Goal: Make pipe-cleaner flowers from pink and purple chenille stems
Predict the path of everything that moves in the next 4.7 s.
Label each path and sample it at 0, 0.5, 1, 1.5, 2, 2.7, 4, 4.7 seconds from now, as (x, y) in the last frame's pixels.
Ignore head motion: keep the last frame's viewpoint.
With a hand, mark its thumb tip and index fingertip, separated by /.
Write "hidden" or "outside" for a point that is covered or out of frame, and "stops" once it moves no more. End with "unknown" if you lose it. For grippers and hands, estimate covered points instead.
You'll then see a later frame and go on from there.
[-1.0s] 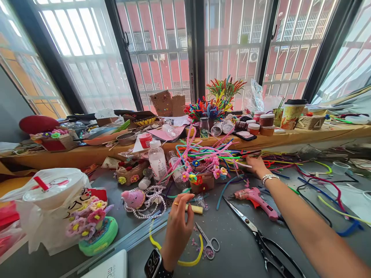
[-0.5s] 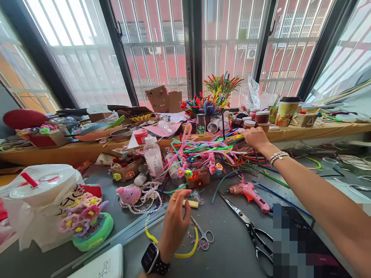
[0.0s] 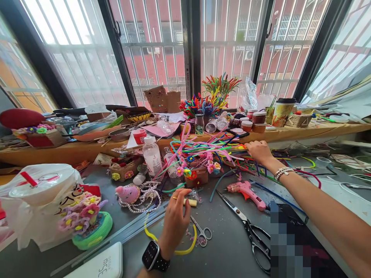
purple pipe cleaner: hidden hidden (270, 174) (270, 182) (271, 191) (224, 232) (234, 198) (169, 211)
left hand: (186, 201)/(192, 193) (186, 202)/(192, 193) (187, 202)/(193, 193) (188, 202)/(193, 193) (188, 202)/(193, 193) (217, 227)/(220, 214) (198, 216)/(199, 210) (162, 188)/(166, 203)
right hand: (248, 149)/(247, 147) (256, 165)/(252, 163) (261, 157)/(261, 153) unknown

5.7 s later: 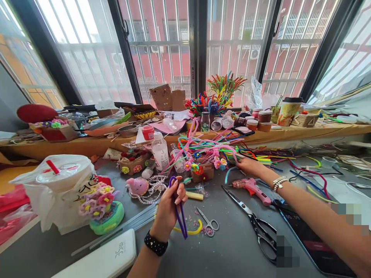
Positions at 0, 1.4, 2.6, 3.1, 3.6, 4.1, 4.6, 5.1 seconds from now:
purple pipe cleaner: (179, 202) (194, 209) (239, 200) (228, 196) (235, 198) (233, 195) (257, 181) (218, 237)
purple pipe cleaner: hidden hidden hidden (169, 180) (163, 177) (153, 174) (155, 169) (210, 227)
left hand: (180, 183)/(182, 179) (197, 189)/(211, 192) (210, 219)/(212, 234) (167, 189)/(169, 189) (160, 183)/(160, 186) (131, 185)/(135, 182) (135, 163)/(142, 160) (219, 182)/(214, 181)
right hand: (242, 167)/(240, 168) (242, 179)/(239, 178) (275, 190)/(273, 191) (267, 195)/(269, 206) (273, 196)/(277, 209) (275, 195)/(274, 200) (283, 149)/(275, 155) (222, 179)/(219, 173)

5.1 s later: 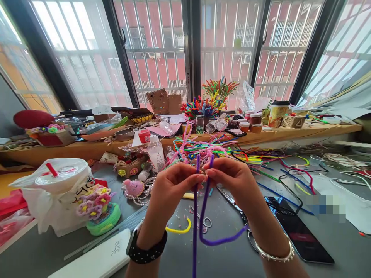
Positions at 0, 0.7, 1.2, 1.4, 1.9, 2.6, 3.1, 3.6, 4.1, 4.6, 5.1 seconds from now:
purple pipe cleaner: (202, 224) (201, 200) (233, 158) (233, 158) (235, 160) (219, 159) (209, 160) (197, 169) (207, 165) (241, 155) (204, 162)
purple pipe cleaner: (195, 216) (190, 225) (230, 159) (230, 154) (232, 155) (218, 158) (208, 159) (196, 168) (207, 163) (170, 197) (170, 197)
left hand: (205, 178)/(201, 178) (210, 179)/(211, 180) (206, 180)/(211, 188) (203, 177)/(210, 184) (204, 181)/(209, 191) (184, 177)/(185, 178) (169, 171)/(167, 172) (149, 180)/(148, 181) (169, 180)/(168, 182) (171, 184)/(169, 184) (198, 171)/(199, 175)
right hand: (207, 175)/(205, 170) (208, 170)/(209, 170) (255, 144)/(257, 142) (254, 143)/(254, 142) (218, 162)/(218, 167) (236, 152)/(234, 152) (234, 151)/(229, 150) (234, 151)/(226, 157) (228, 152)/(223, 154) (271, 144)/(264, 147) (230, 151)/(226, 151)

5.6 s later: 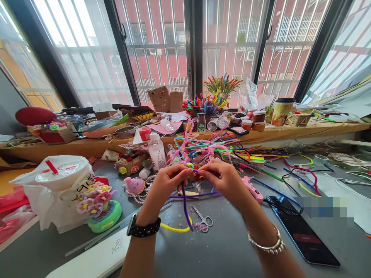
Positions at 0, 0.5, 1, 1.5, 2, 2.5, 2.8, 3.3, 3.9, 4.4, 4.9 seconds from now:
purple pipe cleaner: (187, 175) (210, 149) (210, 150) (208, 151) (214, 151) (212, 165) (212, 170) (218, 170) (216, 167) (220, 151) (217, 165)
left hand: (193, 171)/(194, 177) (209, 177)/(214, 180) (216, 176)/(221, 183) (214, 174)/(214, 184) (220, 180)/(221, 193) (218, 176)/(227, 184) (217, 180)/(223, 190) (218, 185)/(217, 192) (220, 190)/(228, 192) (220, 186)/(227, 189) (223, 188)/(232, 191)
right hand: (202, 173)/(197, 176) (220, 155)/(215, 157) (218, 156)/(215, 159) (214, 157)/(211, 158) (222, 154)/(223, 161) (216, 154)/(210, 153) (214, 156)/(209, 156) (219, 152)/(216, 154) (222, 151)/(218, 156) (228, 149)/(226, 156) (218, 154)/(218, 158)

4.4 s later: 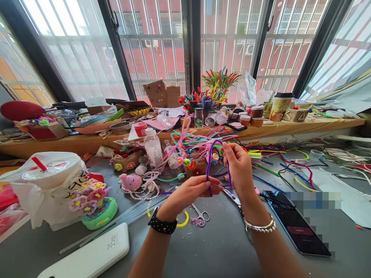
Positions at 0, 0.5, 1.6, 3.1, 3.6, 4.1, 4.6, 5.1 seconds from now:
purple pipe cleaner: (216, 147) (213, 161) (216, 165) (215, 171) (216, 176) (198, 186) (199, 188) (191, 179)
left hand: (215, 182)/(223, 185) (219, 184)/(228, 187) (222, 185)/(226, 188) (221, 187)/(224, 188) (221, 190)/(224, 195) (209, 177)/(213, 183) (210, 182)/(213, 187) (198, 185)/(201, 185)
right hand: (225, 145)/(223, 151) (214, 150)/(214, 154) (219, 148)/(220, 151) (220, 147)/(219, 146) (221, 149)/(222, 147) (206, 161)/(206, 163) (206, 163)/(201, 160) (204, 158)/(198, 157)

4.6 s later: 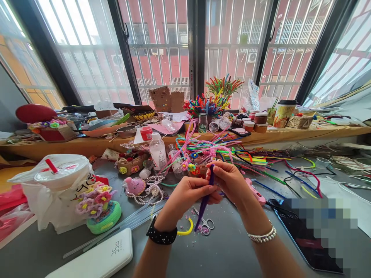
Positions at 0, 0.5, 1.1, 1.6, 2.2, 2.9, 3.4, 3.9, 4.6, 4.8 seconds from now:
purple pipe cleaner: (206, 195) (198, 185) (189, 177) (199, 196) (201, 188) (190, 186) (180, 184) (181, 183) (207, 181) (196, 176)
large black-handled scissors: hidden hidden (251, 221) (263, 236) (273, 253) (267, 253) (267, 253) (277, 242) (261, 189) (239, 199)
left hand: (218, 188)/(221, 194) (206, 191)/(208, 191) (189, 185)/(188, 186) (194, 201)/(196, 201) (199, 193)/(202, 194) unknown
right hand: (214, 169)/(209, 166) (211, 164)/(205, 163) (269, 243)/(264, 237) (277, 253)/(274, 251) outside outside outside (285, 268)/(294, 274) (263, 209)/(256, 207) (253, 219)/(235, 218)

